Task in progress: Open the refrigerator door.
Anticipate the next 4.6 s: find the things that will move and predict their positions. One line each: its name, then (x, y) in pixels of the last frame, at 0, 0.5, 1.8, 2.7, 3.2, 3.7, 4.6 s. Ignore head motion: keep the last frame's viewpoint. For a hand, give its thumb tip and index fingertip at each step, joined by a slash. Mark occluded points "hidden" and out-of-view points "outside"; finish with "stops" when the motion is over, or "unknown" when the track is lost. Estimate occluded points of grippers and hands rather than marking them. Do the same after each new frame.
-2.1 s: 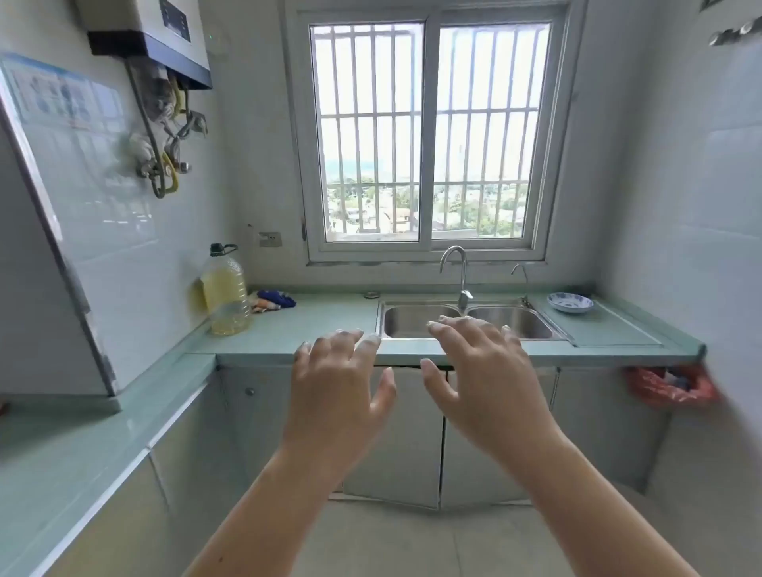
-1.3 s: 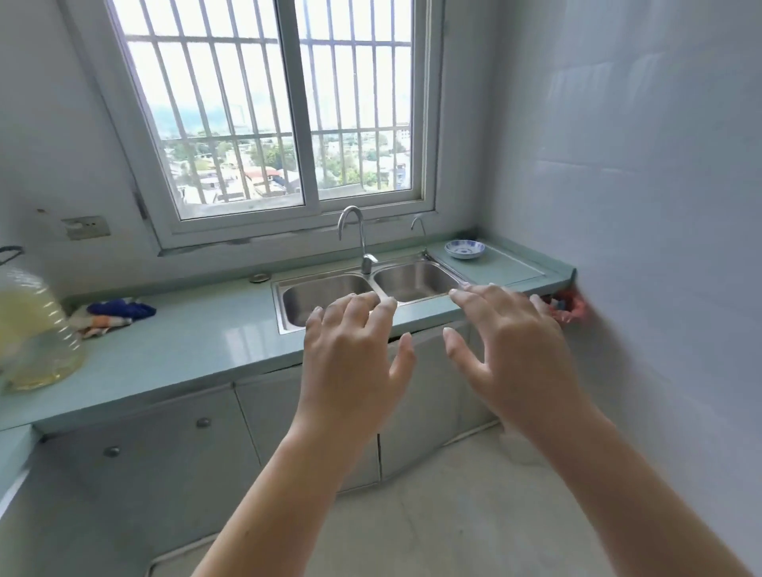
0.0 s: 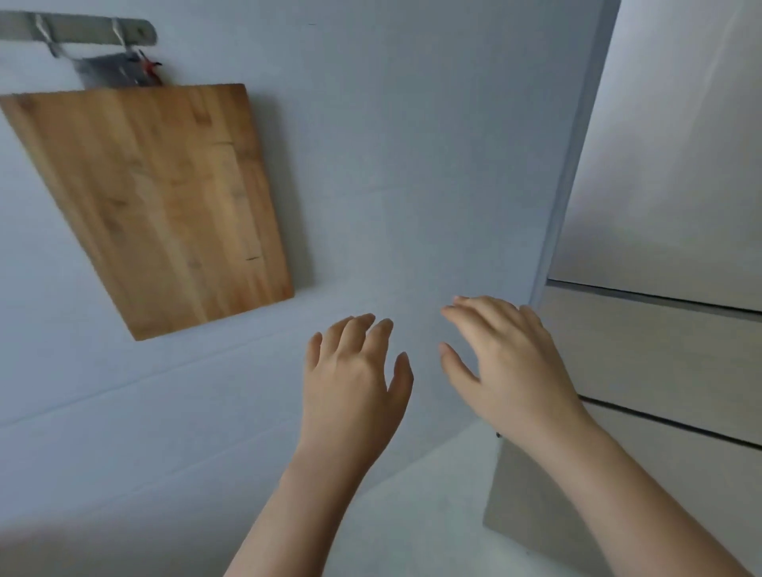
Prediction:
upper refrigerator door: (679, 149) (679, 149) (661, 86) outside outside outside hidden
left hand: (398, 353)/(383, 331) (522, 255)/(511, 247) (542, 203)/(546, 195) (727, 311)/(723, 279) outside outside unknown
right hand: (447, 339)/(449, 319) (552, 245)/(553, 230) (563, 171)/(577, 168) outside outside outside unknown

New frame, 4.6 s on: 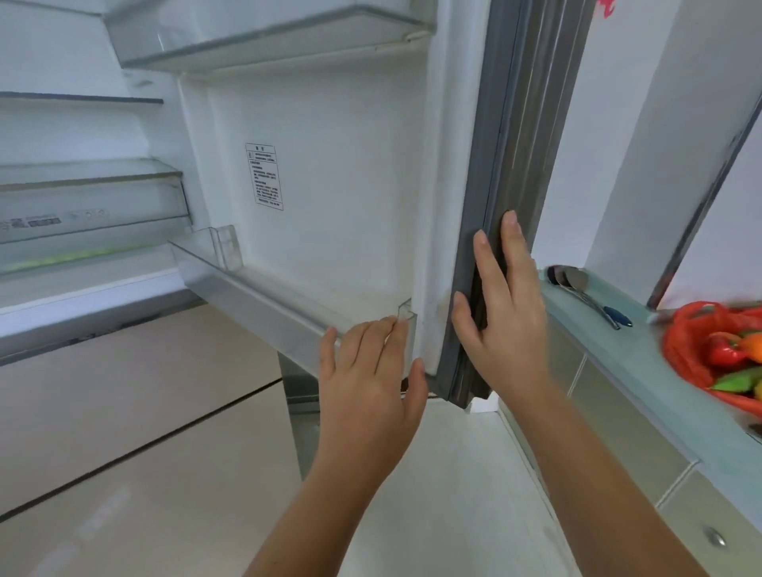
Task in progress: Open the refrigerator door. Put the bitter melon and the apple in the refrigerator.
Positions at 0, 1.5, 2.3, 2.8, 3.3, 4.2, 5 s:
upper refrigerator door: (345, 178) (532, 271) stops
green bitter melon: (741, 381) (741, 381) (741, 381) (741, 381) (741, 381) (741, 381) outside
yellow apple: (758, 390) (758, 390) (758, 390) (758, 390) (758, 390) (758, 390) outside
left hand: (410, 352)/(397, 323) (519, 344)/(510, 311) (734, 481)/(734, 456) outside outside outside/(756, 370) (743, 400)/(744, 383)
right hand: (461, 286)/(480, 228) (552, 311)/(551, 281) outside outside outside outside outside

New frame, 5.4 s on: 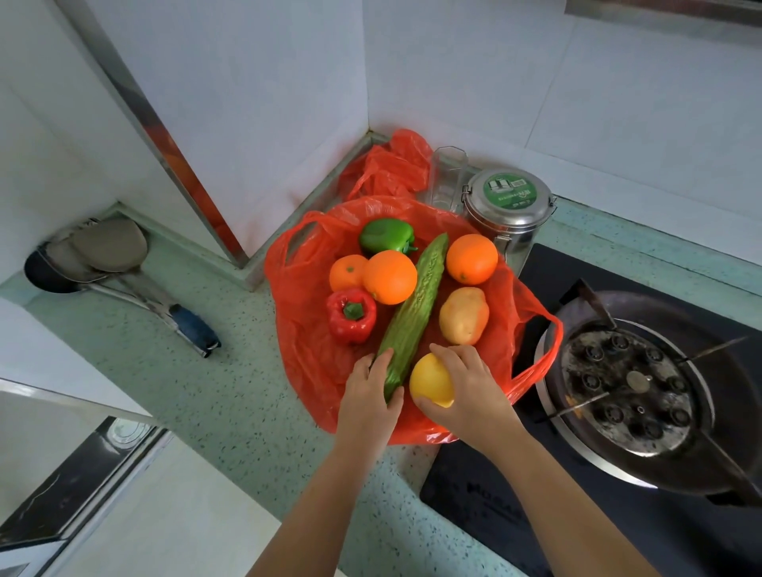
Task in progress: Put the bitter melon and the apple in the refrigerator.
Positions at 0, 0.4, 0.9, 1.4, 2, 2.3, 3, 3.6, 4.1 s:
green bitter melon: (412, 316) (411, 321) (408, 336) (388, 371) (270, 518) outside hidden hidden hidden
yellow apple: (436, 379) (445, 378) (448, 402) (440, 451) outside outside hidden hidden hidden
left hand: (400, 381)/(388, 340) (396, 385)/(389, 346) (391, 407)/(381, 368) (368, 464)/(356, 416) outside outside unknown
right hand: (412, 392)/(427, 336) (422, 388)/(442, 330) (420, 418)/(449, 353) (406, 475)/(440, 395) outside/(327, 564) outside unknown

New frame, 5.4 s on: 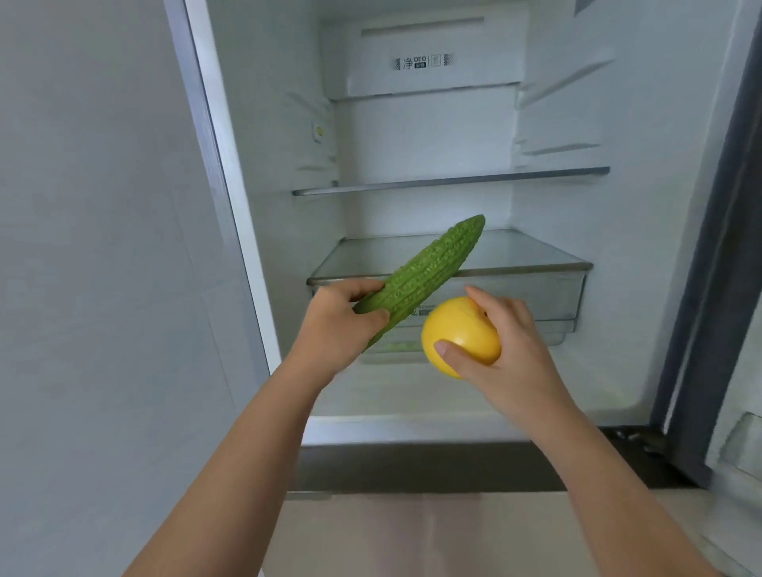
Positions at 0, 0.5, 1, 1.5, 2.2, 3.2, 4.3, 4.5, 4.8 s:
green bitter melon: (417, 277) (439, 237) (435, 239) (427, 243) stops
yellow apple: (461, 337) (456, 266) (457, 240) (448, 225) (396, 137) (421, 155) (419, 162) stops
left hand: (383, 309)/(395, 281) (403, 257)/(412, 232) (403, 256)/(410, 236) (411, 229)/(414, 215) (401, 144)/(389, 104) (424, 159)/(426, 126) (440, 275)/(440, 253) (466, 355)/(472, 333) (531, 471)/(544, 444)
right hand: (437, 343)/(462, 279) (439, 271)/(460, 225) (440, 247)/(460, 209) (439, 234)/(454, 198) (392, 163)/(412, 111) (454, 212)/(464, 195) (481, 310)/(496, 293) (501, 383)/(519, 362) (581, 507)/(609, 478)

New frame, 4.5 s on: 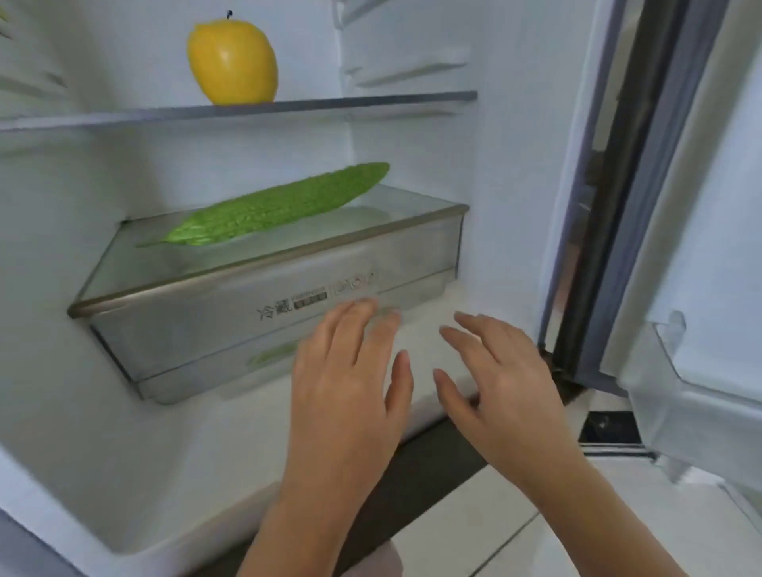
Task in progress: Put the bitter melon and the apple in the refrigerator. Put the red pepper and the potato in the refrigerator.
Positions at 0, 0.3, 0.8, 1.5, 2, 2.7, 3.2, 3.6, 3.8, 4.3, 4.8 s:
left hand: (398, 350)/(390, 316) (530, 475)/(518, 428) unknown
right hand: (439, 368)/(443, 332) (587, 488)/(585, 435) unknown

